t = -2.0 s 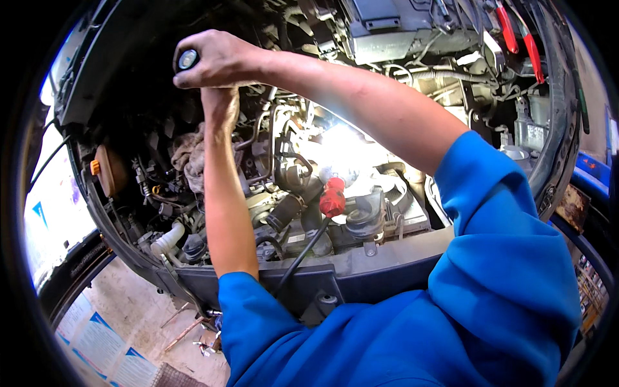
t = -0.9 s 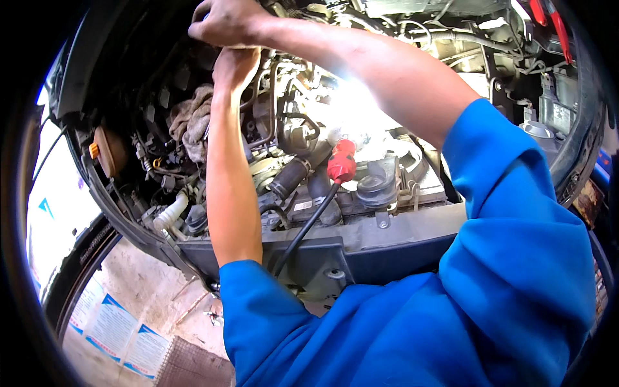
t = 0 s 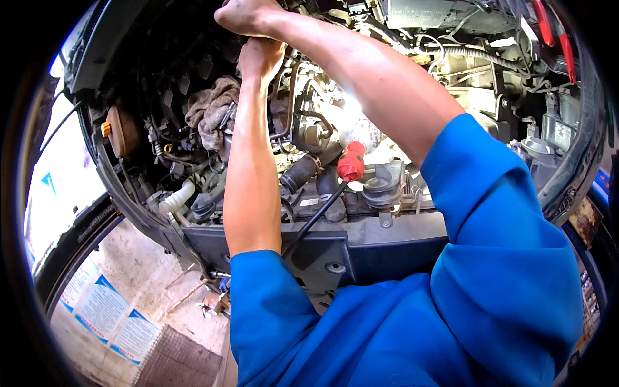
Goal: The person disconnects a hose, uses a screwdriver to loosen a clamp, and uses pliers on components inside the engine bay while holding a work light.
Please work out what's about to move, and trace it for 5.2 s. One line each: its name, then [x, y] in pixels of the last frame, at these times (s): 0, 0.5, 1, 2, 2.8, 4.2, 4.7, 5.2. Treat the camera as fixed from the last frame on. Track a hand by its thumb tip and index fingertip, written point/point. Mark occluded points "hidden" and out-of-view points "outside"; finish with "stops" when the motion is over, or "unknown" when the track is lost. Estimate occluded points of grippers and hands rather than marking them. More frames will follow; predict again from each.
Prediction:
flathead screwdriver with teal handle: hidden [240, 13] [242, 36] [274, 30] hidden hidden hidden [277, 28]
right hand: [227, 10]/[231, 13] [223, 31]/[225, 25] [226, 15]/[220, 18] [224, 12]/[229, 10] [222, 7]/[227, 5] [226, 1]/[229, 7] stops

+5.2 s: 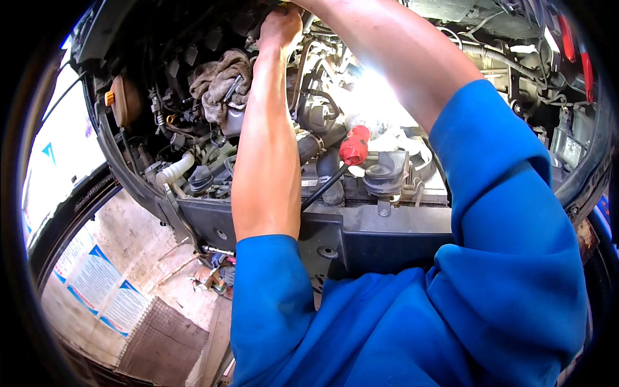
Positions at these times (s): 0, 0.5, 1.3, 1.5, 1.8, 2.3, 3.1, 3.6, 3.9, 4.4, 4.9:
flathead screwdriver with teal handle: [288, 6] [285, 9] [279, 9] [266, 16] outside [378, 34] [379, 64] [368, 63] [367, 58] [384, 66] [381, 67]
left hand: [296, 6]/[290, 6] [300, 8]/[296, 12] [300, 4]/[296, 8] [300, 12]/[295, 13] [304, 11]/[295, 17] [352, 50]/[365, 34] [355, 64]/[364, 56] [360, 67]/[363, 61] [369, 67]/[372, 56] [373, 65]/[374, 65] [370, 63]/[371, 62]
right hand: outside outside outside outside outside [428, 15]/[415, 21] [380, 69]/[387, 71] [376, 68]/[381, 70] [374, 61]/[381, 64] [386, 72]/[389, 68] [382, 70]/[385, 67]

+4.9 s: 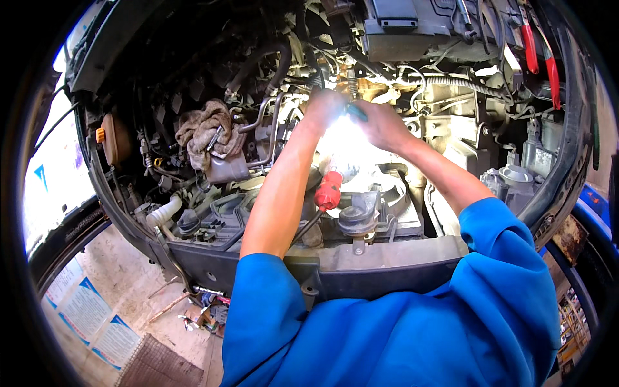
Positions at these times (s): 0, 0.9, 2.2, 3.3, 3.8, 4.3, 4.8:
flathead screwdriver with teal handle: [351, 109] [363, 114] [207, 152] [228, 141] [231, 139] [233, 137] [238, 136]
left hand: [342, 105]/[343, 105] [359, 119]/[357, 109] [201, 133]/[218, 124] [234, 127]/[254, 122] [238, 125]/[258, 122] [243, 124]/[261, 123] [249, 124]/[265, 121]
right hand: [350, 114]/[354, 110] [365, 124]/[381, 123] [352, 99]/[351, 106] [328, 77]/[322, 84] [329, 73]/[321, 80] [327, 72]/[319, 79] [326, 68]/[317, 76]

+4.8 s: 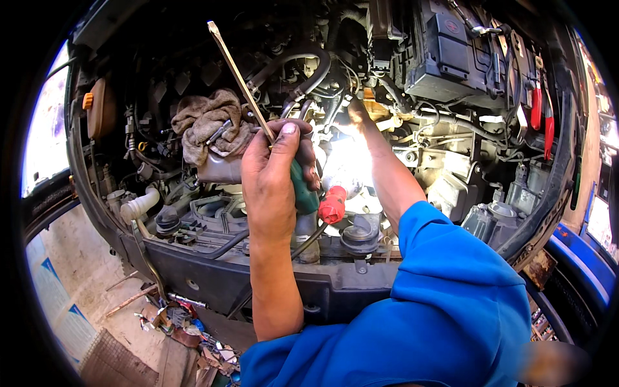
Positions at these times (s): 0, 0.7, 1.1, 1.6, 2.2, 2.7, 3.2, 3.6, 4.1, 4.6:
flathead screwdriver with teal handle: [271, 137] [197, 142] [208, 121] stops
left hand: [290, 127]/[306, 128] [198, 127]/[206, 124] [209, 110]/[187, 117] [341, 96]/[329, 86] [329, 110]/[329, 115] [334, 96]/[336, 103] [325, 96]/[337, 97] [317, 92]/[326, 92] [320, 90]/[328, 89] [310, 96]/[317, 95]
right hand: [335, 84]/[324, 89] [337, 88]/[325, 94] [339, 91]/[328, 97] [347, 84]/[331, 91] [338, 89]/[325, 100] [339, 95]/[328, 104] [340, 104]/[336, 107] [349, 118]/[350, 118] [356, 125]/[364, 121] [473, 159]/[471, 149]

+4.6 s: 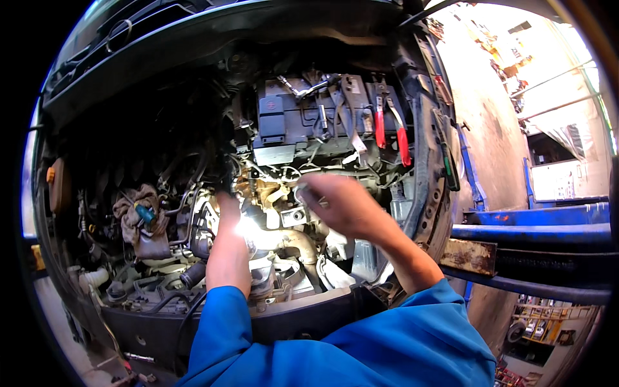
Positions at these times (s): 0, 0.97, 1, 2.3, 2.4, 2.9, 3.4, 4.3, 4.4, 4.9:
dark-handled metal pliers: [342, 111] [359, 92] [359, 92] [234, 192] [236, 192] [231, 161] [237, 162] [236, 171] [234, 171] hidden
left hand: [215, 183]/[221, 181] [229, 180]/[234, 177] [229, 180]/[234, 178] [222, 191]/[230, 188] [226, 192]/[231, 185] [235, 190]/[232, 183] [229, 189]/[227, 182] [227, 189]/[227, 179] [224, 189]/[225, 180] [221, 185]/[225, 177]
right hand: [305, 195]/[306, 189] [347, 108]/[359, 107] [349, 107]/[359, 107] [240, 197]/[246, 193] [239, 192]/[246, 190] [239, 177]/[240, 174] [243, 172]/[244, 172] [245, 182]/[243, 179] [241, 182]/[242, 179] [238, 175]/[240, 175]

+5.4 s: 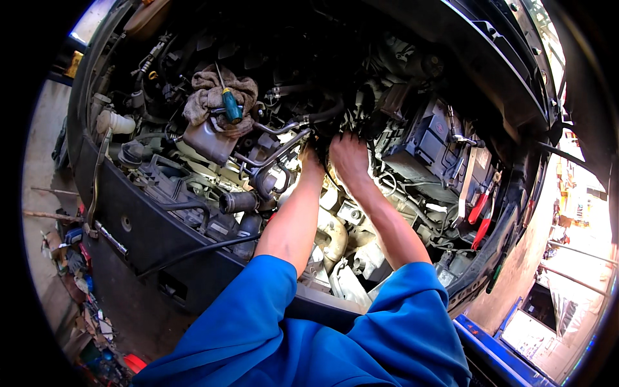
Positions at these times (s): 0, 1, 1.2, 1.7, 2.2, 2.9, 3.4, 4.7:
right hand: [339, 146]/[342, 142] [329, 159]/[336, 149] [332, 158]/[337, 147] [329, 161]/[334, 145] [332, 166]/[340, 145] [340, 149]/[339, 152] [339, 159]/[339, 162] [333, 161]/[340, 149]

